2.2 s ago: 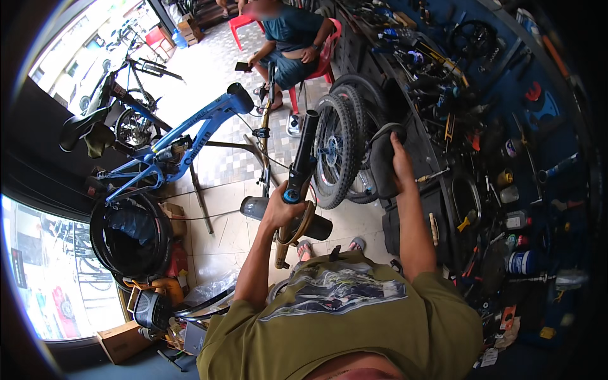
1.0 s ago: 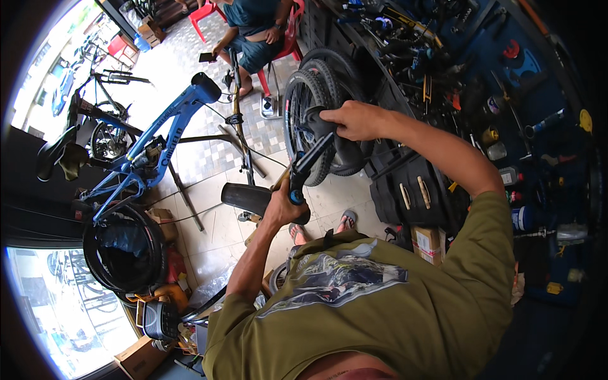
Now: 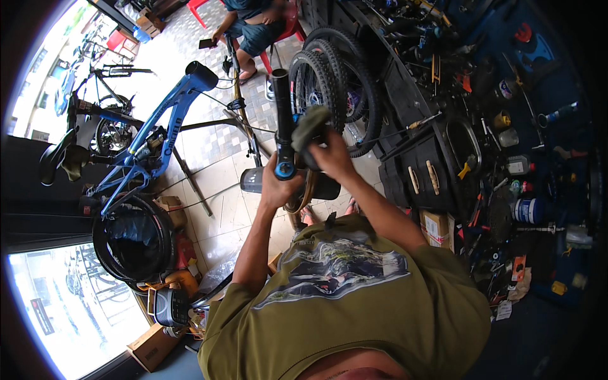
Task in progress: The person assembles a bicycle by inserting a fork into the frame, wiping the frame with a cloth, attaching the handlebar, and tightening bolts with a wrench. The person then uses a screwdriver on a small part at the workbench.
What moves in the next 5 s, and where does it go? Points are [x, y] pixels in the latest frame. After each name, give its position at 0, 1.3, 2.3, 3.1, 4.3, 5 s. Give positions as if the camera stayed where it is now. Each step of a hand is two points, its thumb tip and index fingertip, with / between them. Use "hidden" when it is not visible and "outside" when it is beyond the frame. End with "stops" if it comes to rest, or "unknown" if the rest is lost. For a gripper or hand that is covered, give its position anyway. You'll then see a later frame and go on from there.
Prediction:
suspension fork with black steerer and fender: [287, 160] [314, 185] [322, 193] [324, 195] [321, 190] [319, 190]
dark grey-green cloth: [311, 131] [345, 129] hidden hidden hidden hidden
left hand: [300, 176]/[293, 157] [325, 215]/[307, 198] [327, 227]/[315, 202] [331, 226]/[321, 199] [330, 225]/[313, 202] [328, 223]/[314, 202]
right hand: [304, 139]/[305, 132] [345, 146]/[330, 123] [306, 169]/[314, 167] [304, 181]/[316, 171] [336, 193]/[329, 155] [333, 194]/[329, 160]

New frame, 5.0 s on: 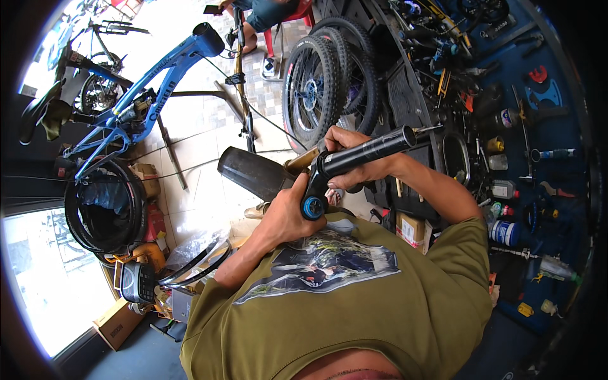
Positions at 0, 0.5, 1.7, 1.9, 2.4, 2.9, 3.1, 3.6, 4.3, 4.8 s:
suspension fork with black steerer and fender: [318, 180] [317, 178] [316, 164] [316, 165] [318, 164] [321, 165] [323, 164] [323, 168] [322, 165] [324, 163]
dark grey-green cloth: hidden hidden [344, 151] [343, 150] [349, 182] [363, 181] [361, 178] [363, 181] [358, 173] [408, 134]
small black headset ring: hidden hidden hidden hidden hidden hidden hidden hidden [330, 148] [416, 87]
left hand: [321, 216]/[309, 192] [321, 206]/[307, 162] [322, 191]/[306, 141] [322, 191]/[308, 141] [323, 184]/[308, 138] [326, 187]/[313, 142] [330, 186]/[316, 144] [328, 189]/[315, 148] [326, 188]/[316, 137] [329, 182]/[315, 133]
right hand: [334, 188]/[333, 152] [332, 181]/[334, 148] [320, 164]/[330, 138] [320, 164]/[326, 141] [319, 158]/[330, 142] [329, 160]/[334, 146] [331, 158]/[336, 145] [327, 167]/[333, 150] [333, 164]/[337, 139] [405, 98]/[404, 80]

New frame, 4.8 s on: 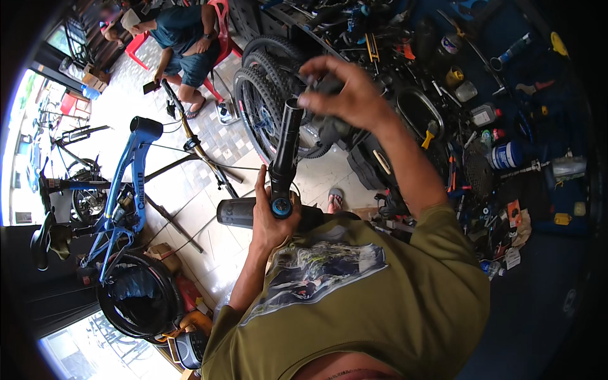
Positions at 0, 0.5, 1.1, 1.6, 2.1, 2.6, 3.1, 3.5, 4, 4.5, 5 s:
suspension fork with black steerer and fender: [281, 188] [271, 187] [271, 187] [261, 182] [239, 194] [241, 211] [231, 208] [227, 190] [248, 188] [255, 181] [251, 203]
dark grey-green cloth: [331, 128] [381, 74] [311, 110] [237, 157] [271, 156] [221, 189] [223, 177] [257, 185] [269, 179] [354, 71] hidden
small black headset ring: [314, 81] [396, 36] hidden hidden hidden hidden hidden hidden hidden hidden hidden
left hand: [294, 202]/[261, 166] [284, 204]/[259, 180] [286, 202]/[262, 187] [278, 189]/[256, 176] [254, 209]/[231, 189] [244, 235]/[233, 205] [241, 230]/[224, 201] [242, 203]/[217, 186] [258, 207]/[243, 185] [266, 199]/[250, 181] [263, 212]/[247, 206]
right hand: [304, 100]/[305, 79] [407, 38]/[379, 38] [375, 75]/[381, 60] [264, 163]/[256, 145] [273, 154]/[271, 145] [264, 204]/[227, 195] [254, 196]/[232, 171] [240, 179]/[244, 167] [249, 182]/[255, 157] [347, 59]/[358, 52] [348, 143]/[351, 145]

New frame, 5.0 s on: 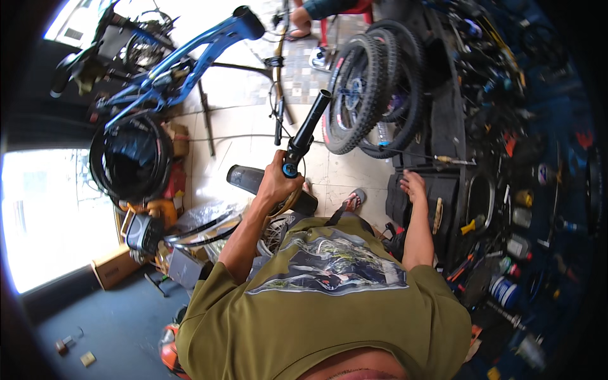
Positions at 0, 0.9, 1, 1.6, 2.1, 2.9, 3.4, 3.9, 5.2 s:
suspension fork with black steerer and fender: [294, 159] [245, 163] [247, 161] [252, 145] [248, 145] [235, 155] [232, 155] [239, 153] [277, 147]
metal air blow gun on hose: [452, 161] [462, 154] [464, 152] [220, 135] [221, 141] [222, 149] [224, 143] [256, 146] [448, 139]
left hand: [299, 175]/[288, 158] [256, 177]/[242, 170] [256, 175]/[243, 168] [262, 156]/[246, 152] [261, 153]/[246, 152] [239, 163]/[234, 157] [235, 167]/[232, 160] [245, 163]/[237, 155] [282, 165]/[275, 154]
right hand: [405, 167]/[405, 170] [459, 143]/[454, 146] [462, 140]/[455, 142] [268, 134]/[276, 121] [242, 140]/[247, 140] [248, 144]/[258, 141] [245, 143]/[254, 140] [270, 150]/[279, 145] [435, 137]/[434, 145]

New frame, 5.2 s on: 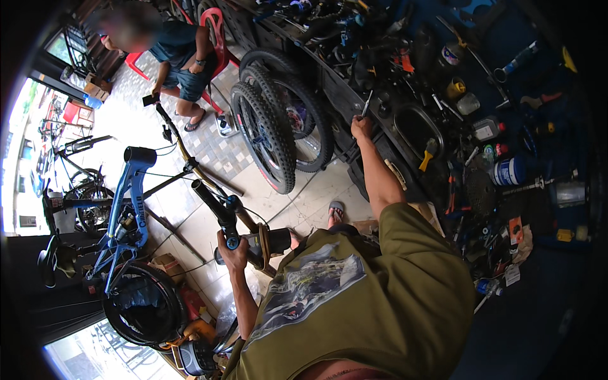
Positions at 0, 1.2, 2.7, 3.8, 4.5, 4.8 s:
suspension fork with black steerer and fender: [231, 224] [236, 219] [242, 221] [224, 228] [220, 243] [220, 237]
dark grey-green cloth: hidden hidden [214, 196] [228, 198] [209, 203] [227, 198]
metal air blow gun on hose: [366, 106] [373, 118] stops
left hand: [243, 235]/[233, 230] [245, 234]/[236, 230] [259, 231]/[241, 225] [237, 235]/[221, 226] [234, 253]/[218, 236] [234, 246]/[219, 233]
right hand: [356, 114]/[361, 120] [373, 60]/[378, 64] [212, 186]/[213, 187] [220, 218]/[217, 208] [239, 226]/[218, 220] [224, 224]/[211, 208]

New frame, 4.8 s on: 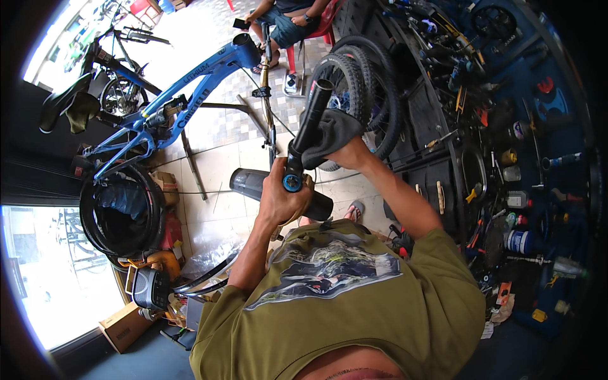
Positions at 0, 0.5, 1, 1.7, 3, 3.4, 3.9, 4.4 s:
suspension fork with black steerer and fender: [295, 168] [293, 161] [294, 167] [263, 172] [194, 170] [190, 148] [192, 133] [196, 132]
dark grey-green cloth: [331, 133] [288, 110] [300, 66] [263, 119] [297, 16] [260, 41] [271, 45] [268, 38]
left hand: [307, 183]/[293, 164] [303, 180]/[288, 159] [302, 185]/[291, 163] [270, 186]/[263, 165] [202, 86]/[199, 88] [190, 74]/[184, 73] [199, 64]/[196, 71] [202, 65]/[199, 75]
right hand: [310, 156]/[307, 134] [275, 103]/[277, 98] [314, 31]/[315, 32] [234, 128]/[241, 120] [284, 26]/[284, 9] [247, 52]/[247, 40] [257, 37]/[265, 35] [265, 38]/[269, 36]

